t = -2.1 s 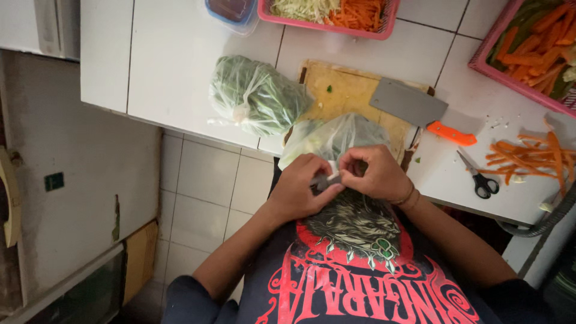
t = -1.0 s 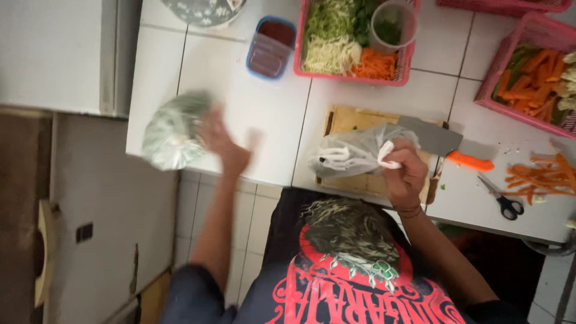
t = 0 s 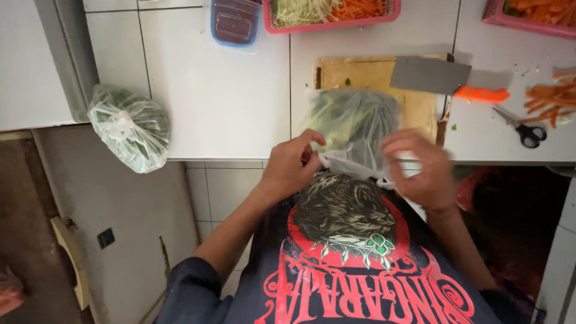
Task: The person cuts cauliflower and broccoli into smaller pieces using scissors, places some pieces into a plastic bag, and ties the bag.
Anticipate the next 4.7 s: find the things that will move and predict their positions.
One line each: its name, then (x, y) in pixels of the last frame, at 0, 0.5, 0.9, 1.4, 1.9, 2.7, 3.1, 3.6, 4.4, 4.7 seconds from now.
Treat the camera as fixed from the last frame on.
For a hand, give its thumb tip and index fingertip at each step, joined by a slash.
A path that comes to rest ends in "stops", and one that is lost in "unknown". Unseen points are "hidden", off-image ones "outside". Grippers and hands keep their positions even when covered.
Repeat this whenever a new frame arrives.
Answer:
white plastic bag of broccoli: (353, 133) (324, 124) (308, 135) (303, 142) (327, 141) (313, 149) (334, 144) (334, 137) (313, 134) (313, 134)
broccoli head with stalk: hidden (312, 142) (296, 154) (307, 154) (305, 162) (290, 163) (408, 163) outside (442, 111) (427, 120)
left hand: (315, 157)/(320, 148) (279, 150)/(265, 151) (249, 151)/(258, 126) (298, 163)/(303, 134) (303, 138)/(310, 113) (335, 97)/(350, 87) (321, 142)/(316, 123) (353, 151)/(349, 127) (438, 109)/(428, 89) (402, 122)/(395, 92)
right hand: (387, 162)/(385, 156) (323, 158)/(311, 152) (314, 164)/(291, 146) (315, 166)/(309, 138) (319, 183)/(309, 155) (311, 206)/(297, 188) (386, 208)/(449, 214) outside (427, 143)/(415, 141) (478, 153)/(483, 140)

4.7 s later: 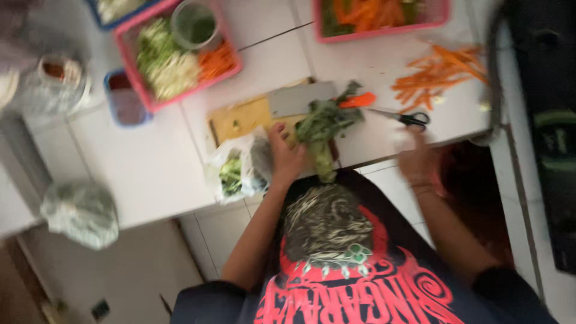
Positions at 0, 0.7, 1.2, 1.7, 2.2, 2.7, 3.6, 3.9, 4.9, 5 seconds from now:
broccoli head with stalk: (319, 137) (310, 146) (316, 148) (304, 146) (310, 145) (307, 142) (311, 147) (315, 144) (315, 144) (320, 140)
black-handled scissors: (405, 118) (398, 136) (352, 157) (357, 151) (327, 162) (324, 157) (342, 163) (369, 151) (390, 125) (389, 120)
large bunch of broccoli leaves: hidden hidden hidden hidden hidden hidden (305, 106) (312, 103) (313, 73) (313, 73)
left hand: (301, 143)/(284, 122) (304, 151)/(301, 142) (310, 147)/(307, 137) (275, 153)/(271, 143) (290, 147)/(287, 147) (289, 149)/(285, 148) (302, 128)/(290, 120) (312, 116)/(298, 105) (321, 104)/(290, 75) (323, 126)/(295, 96)
right hand: (386, 148)/(385, 135) (404, 150)/(410, 142) (364, 171)/(366, 153) (371, 166)/(375, 152) (337, 176)/(339, 157) (332, 169)/(334, 156) (351, 173)/(362, 177) (372, 158)/(379, 157) (398, 136)/(406, 132) (397, 135)/(405, 131)

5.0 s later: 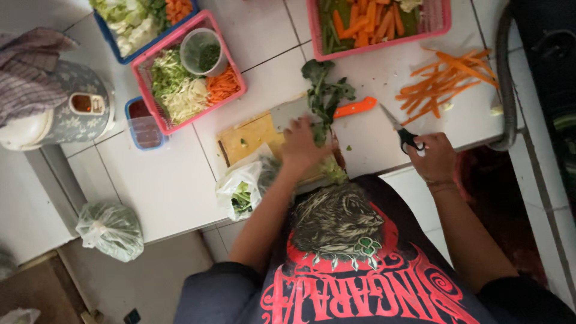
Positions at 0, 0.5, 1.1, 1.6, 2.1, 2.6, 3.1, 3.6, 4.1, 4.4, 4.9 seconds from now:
broccoli head with stalk: (326, 157) (309, 155) (308, 168) (306, 168) (305, 167) (307, 165) (300, 158) (302, 161) (309, 156) (299, 156) (258, 149)
black-handled scissors: (401, 131) (409, 136) (360, 165) (335, 170) (338, 168) (336, 171) (368, 155) (369, 165) (324, 113) (306, 121) (333, 164)
broccoli leaf sprig: hidden hidden (296, 177) (283, 180) (278, 183) (280, 183) (292, 76) (308, 74) stops
left hand: (330, 142)/(302, 114) (300, 160)/(293, 140) (295, 169)/(297, 159) (293, 164)/(290, 165) (293, 160)/(293, 160) (296, 158)/(297, 159) (306, 94)/(285, 85) (322, 167)/(317, 171) (314, 177)/(313, 170) (307, 179)/(307, 168) (285, 175)/(275, 158)
right hand: (409, 147)/(417, 143) (414, 152)/(422, 147) (374, 179)/(382, 164) (349, 181)/(355, 167) (354, 179)/(358, 165) (353, 182)/(355, 167) (377, 170)/(387, 165) (381, 183)/(387, 174) (327, 143)/(337, 115) (321, 137)/(317, 130) (302, 190)/(337, 145)

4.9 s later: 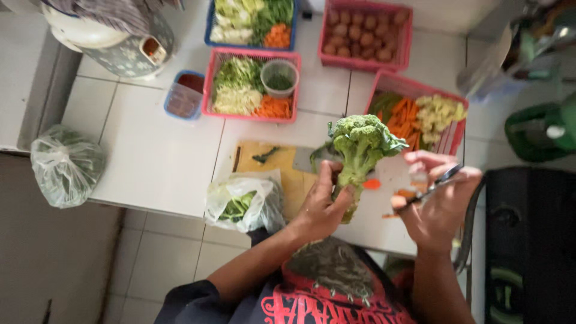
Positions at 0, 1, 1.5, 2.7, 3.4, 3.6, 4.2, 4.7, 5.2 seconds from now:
broccoli head with stalk: (358, 155) (317, 169) (313, 176) (312, 169) (323, 163) (320, 163) (318, 162) (313, 165) (288, 160)
black-handled scissors: (425, 192) (351, 222) (348, 222) (448, 157) (363, 208) (360, 209) (351, 215) (354, 222) (340, 174)
left hand: (350, 189)/(344, 173) (317, 204)/(303, 187) (311, 208)/(299, 194) (307, 193)/(301, 184) (329, 197)/(310, 179) (323, 196)/(306, 180) (320, 195)/(305, 180) (316, 195)/(300, 180) (298, 189)/(278, 177)
right hand: (385, 202)/(431, 180) (359, 241)/(362, 245) (357, 238)/(361, 244) (437, 170)/(462, 165) (369, 230)/(380, 222) (367, 233)/(378, 230) (359, 235)/(362, 237) (361, 239)/(365, 242) (339, 193)/(355, 177)

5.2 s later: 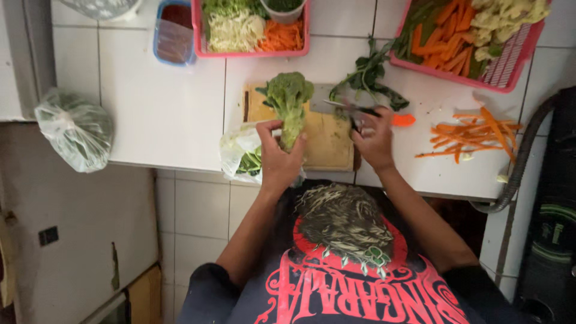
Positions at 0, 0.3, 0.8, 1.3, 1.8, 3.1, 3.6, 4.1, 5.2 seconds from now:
broccoli head with stalk: (290, 103) (299, 104) (364, 89) (369, 98) (335, 110) (264, 116) (284, 119) (286, 87) (288, 144)
black-handled scissors: (354, 110) (337, 90) (436, 122) (400, 129) (508, 55) (330, 165) (332, 164) (414, 171) (375, 160)
small broccoli floret: (342, 113) (363, 123) (400, 141) (390, 147) hidden hidden hidden hidden hidden
left hand: (304, 135)/(280, 122) (308, 139)/(284, 124) (383, 158)/(382, 142) (375, 157)/(377, 151) (345, 150)/(347, 144) (277, 160)/(258, 130) (285, 160)/(276, 129) (286, 126)/(271, 102) (301, 163)/(284, 141)
right hand: (353, 132)/(371, 112) (341, 107)/(357, 85) (398, 148)/(418, 125) (390, 158)/(426, 137) (490, 81)/(528, 71) (333, 187)/(333, 192) (335, 177)/(335, 190) (401, 177)/(427, 176) (377, 163)/(380, 153)

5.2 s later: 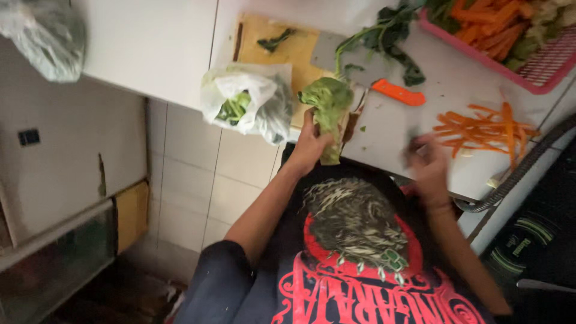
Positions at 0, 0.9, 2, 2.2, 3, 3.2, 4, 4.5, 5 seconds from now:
broccoli head with stalk: (328, 110) (364, 108) (356, 121) (354, 121) (365, 146) stops
black-handled scissors: (416, 148) (380, 150) (374, 136) (375, 134) (408, 175) (398, 177) (397, 186) (395, 175) (446, 161)
broccoli floret: hidden hidden hidden hidden (374, 99) (387, 114) (392, 107) (395, 117) (422, 157)
left hand: (336, 134)/(322, 104) (359, 130)/(356, 89) (348, 109)/(357, 94) (349, 109)/(358, 95) (363, 102)/(370, 87) (377, 117)/(388, 98) (382, 115)/(394, 91) (379, 127)/(392, 102) (407, 154)/(429, 146)
right hand: (417, 152)/(425, 144) (384, 169)/(398, 168) (376, 160)/(396, 150) (380, 155)/(399, 141) (401, 200)/(412, 195) (401, 206)/(417, 199) (388, 215)/(404, 207) (388, 205)/(403, 206) (420, 169)/(464, 156)

